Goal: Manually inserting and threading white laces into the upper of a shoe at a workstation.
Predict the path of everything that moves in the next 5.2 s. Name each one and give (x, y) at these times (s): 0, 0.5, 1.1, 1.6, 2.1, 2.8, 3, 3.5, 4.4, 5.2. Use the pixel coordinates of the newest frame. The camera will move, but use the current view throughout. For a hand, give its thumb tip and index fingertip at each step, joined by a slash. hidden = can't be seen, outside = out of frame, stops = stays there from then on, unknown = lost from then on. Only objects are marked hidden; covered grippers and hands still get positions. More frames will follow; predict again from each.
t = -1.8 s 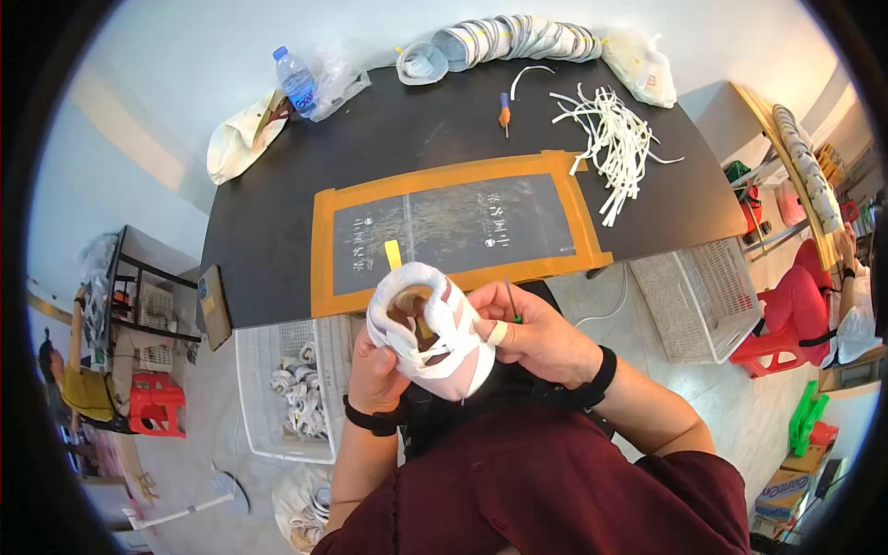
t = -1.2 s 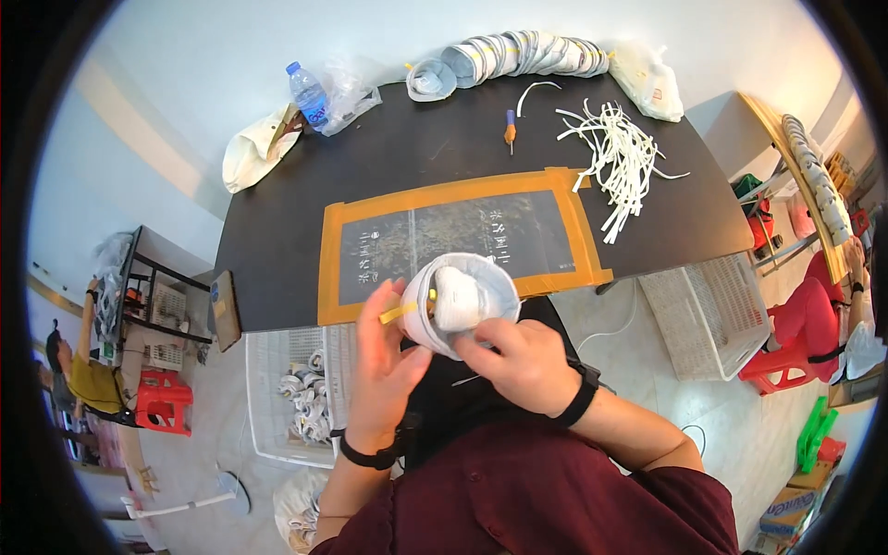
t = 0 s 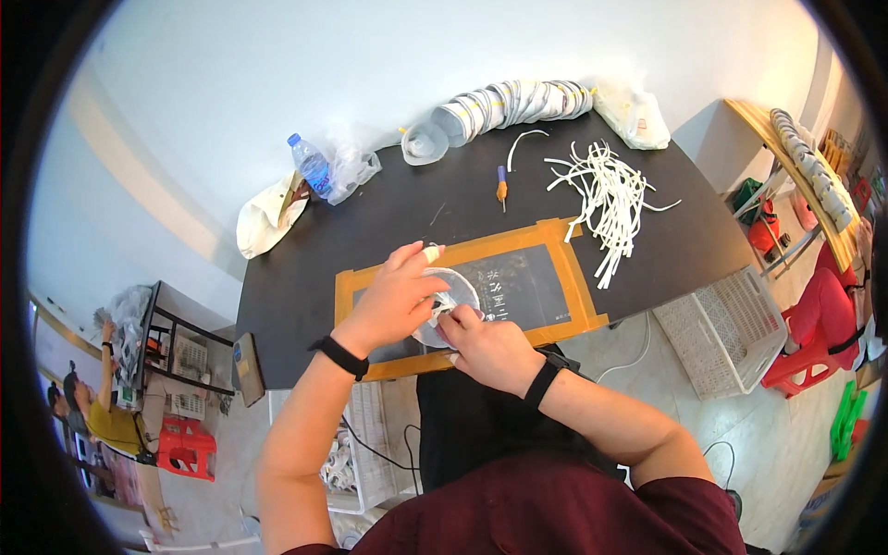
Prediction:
white and pink laced shoe upper: (447, 305) (443, 305) (443, 300) (443, 300) (437, 302) (432, 302) (427, 304) (420, 304) (420, 305) (436, 308)
left hand: (428, 300)/(443, 283) (431, 293)/(429, 288) (436, 289)/(426, 285) (433, 288)/(429, 281) (435, 290)/(424, 284) (428, 286)/(417, 283) (420, 288)/(410, 286) (418, 290)/(408, 288) (422, 288)/(412, 287) (411, 307)/(418, 297)
right hand: (458, 353)/(451, 325) (446, 351)/(447, 305) (446, 348)/(453, 310) (443, 340)/(451, 314) (440, 335)/(450, 311) (435, 331)/(444, 313) (434, 332)/(442, 314) (433, 337)/(432, 303) (441, 341)/(433, 305) (455, 349)/(445, 324)

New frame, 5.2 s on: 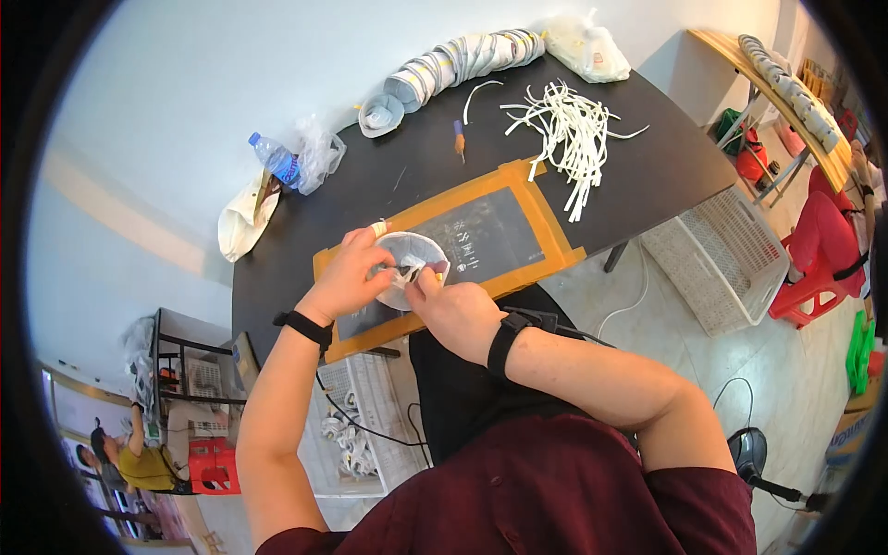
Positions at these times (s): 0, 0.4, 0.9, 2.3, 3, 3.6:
left hand: (385, 272)/(391, 262) (399, 268)/(379, 275) (393, 275)/(377, 281) (392, 276)/(380, 281) (386, 276)/(383, 278) (386, 286)/(383, 273)
right hand: (435, 308)/(421, 283) (433, 316)/(417, 284) (432, 315)/(420, 283) (426, 307)/(415, 276) (420, 307)/(407, 277) (417, 303)/(413, 285)

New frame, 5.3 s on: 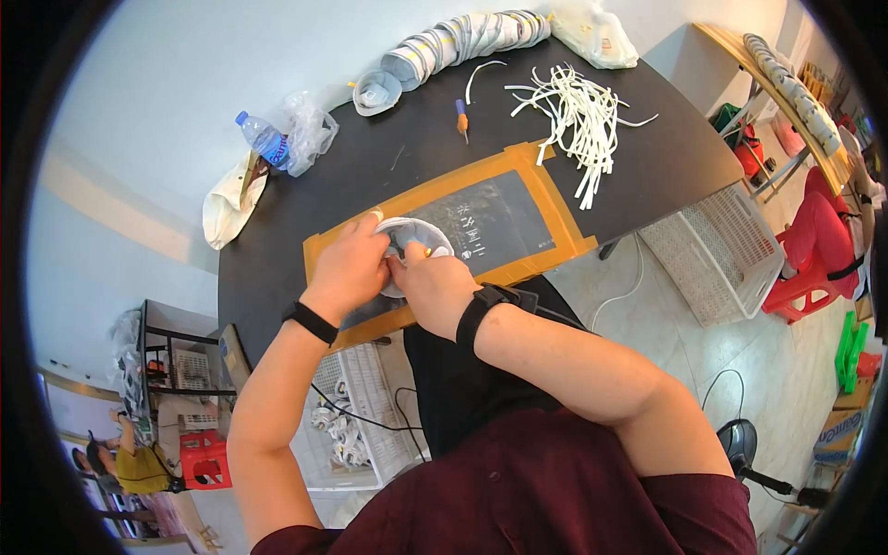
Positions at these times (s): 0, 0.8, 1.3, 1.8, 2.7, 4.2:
white and pink laced shoe upper: (409, 247) (400, 247) (400, 244) (401, 244) (391, 281) (401, 273)
left hand: (383, 260)/(380, 255) (378, 258)/(375, 249) (377, 255)/(377, 249) (366, 255)/(359, 235) (386, 275)/(383, 255) (400, 279)/(396, 249)
right hand: (417, 287)/(397, 254) (411, 282)/(395, 256) (404, 274)/(403, 259) (418, 283)/(398, 251) (408, 274)/(405, 268) (399, 273)/(400, 261)

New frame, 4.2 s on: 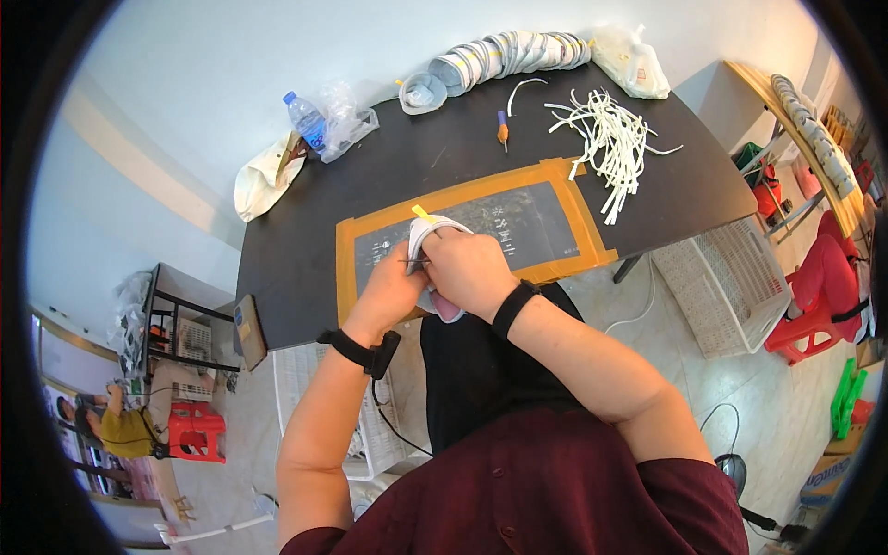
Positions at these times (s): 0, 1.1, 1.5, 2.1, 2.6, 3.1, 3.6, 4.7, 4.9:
white and pink laced shoe upper: (433, 264) (437, 289) (437, 290) (438, 294) (441, 295) (433, 296) (429, 294) stops
green-handled lacing tool: (420, 261) (450, 262) (449, 265) (446, 270) (445, 275) (450, 270) (444, 274) stops
left hand: (431, 269)/(431, 241) (433, 284)/(424, 268) (437, 300)/(433, 274) (433, 289)/(427, 277) (431, 289)/(429, 279) (425, 288)/(426, 281) (417, 279)/(423, 273) stops
right hand: (431, 263)/(434, 252) (439, 272)/(446, 269) (438, 273)/(447, 270) (438, 278)/(445, 274) (445, 283)/(448, 272) (439, 279)/(448, 275) (434, 279)/(440, 274) (438, 276)/(428, 262) (434, 277)/(423, 258)

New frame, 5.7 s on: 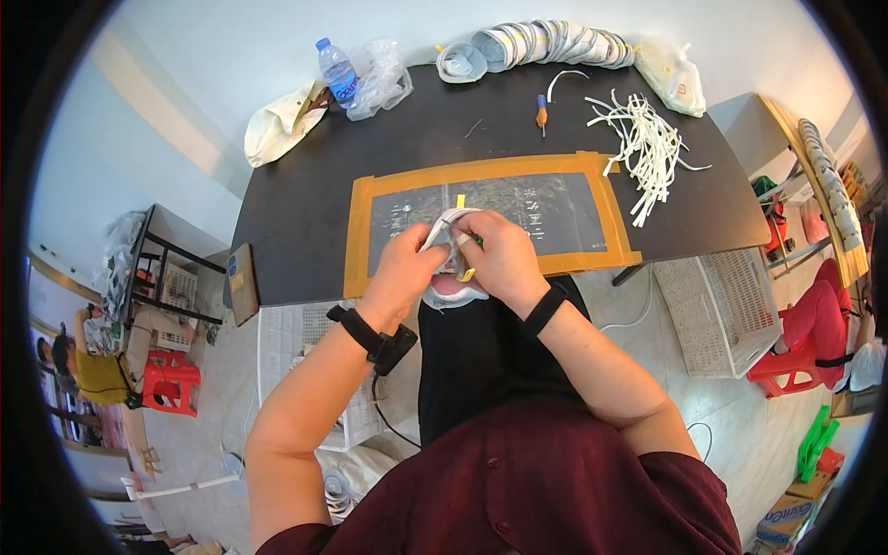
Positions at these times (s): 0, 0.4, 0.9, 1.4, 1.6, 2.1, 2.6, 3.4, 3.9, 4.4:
white and pink laced shoe upper: (451, 261) (451, 258) (452, 260) (447, 264) (446, 265) (441, 274) (440, 275) (440, 274) (426, 257) (432, 264)
green-handled lacing tool: (475, 239) (475, 236) (479, 235) (479, 237) (477, 240) (476, 261) (471, 266) (475, 257) (504, 231) (485, 258)
left hand: (446, 248)/(450, 236) (449, 245)/(449, 236) (454, 248)/(444, 246) (446, 247)/(450, 240) (444, 246)/(448, 239) (442, 253)/(448, 244) (437, 257)/(437, 246) (442, 253)/(445, 251) (414, 244)/(424, 223) (423, 249)/(426, 232)
right hand: (462, 238)/(465, 231) (462, 238)/(462, 225) (462, 242)/(465, 243) (462, 241)/(468, 243) (459, 244)/(464, 248) (462, 261)/(468, 253) (454, 269)/(459, 259) (461, 259)/(466, 253) (471, 228)/(488, 205) (454, 253)/(462, 227)

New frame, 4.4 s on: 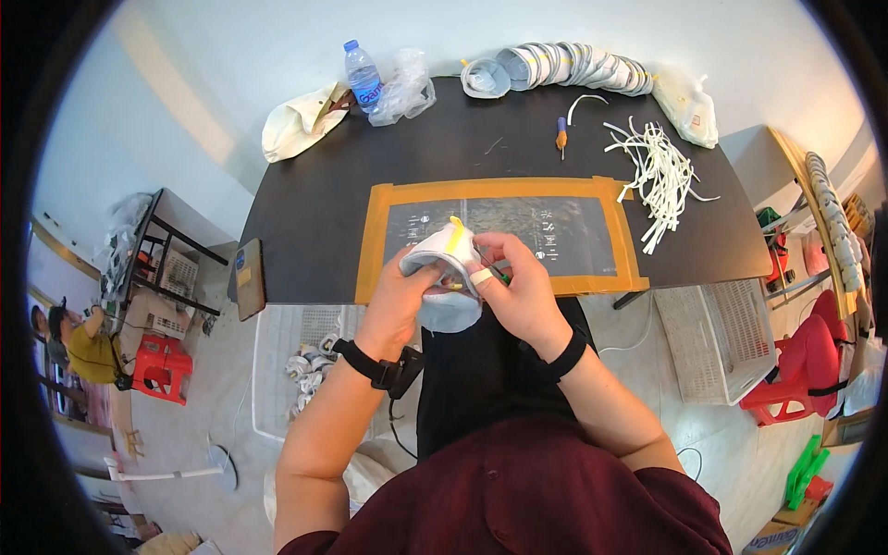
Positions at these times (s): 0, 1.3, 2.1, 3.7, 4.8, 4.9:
white and pink laced shoe upper: (447, 277) (497, 389) (434, 360) hidden hidden hidden
green-handled lacing tool: (499, 275) (560, 357) (479, 364) (643, 263) stops
bunch of nested shoe uppers: (533, 65) (533, 65) (533, 65) (533, 65) (536, 94) (534, 94)
left hand: (439, 262)/(442, 245) (478, 340)/(484, 346) (451, 406)/(411, 348) (458, 90)/(472, 62) (543, 82)/(540, 77) (543, 82)/(540, 77)
right hand: (470, 268)/(479, 243) (540, 386)/(499, 356) (455, 376)/(440, 365) (640, 263)/(641, 255) stops

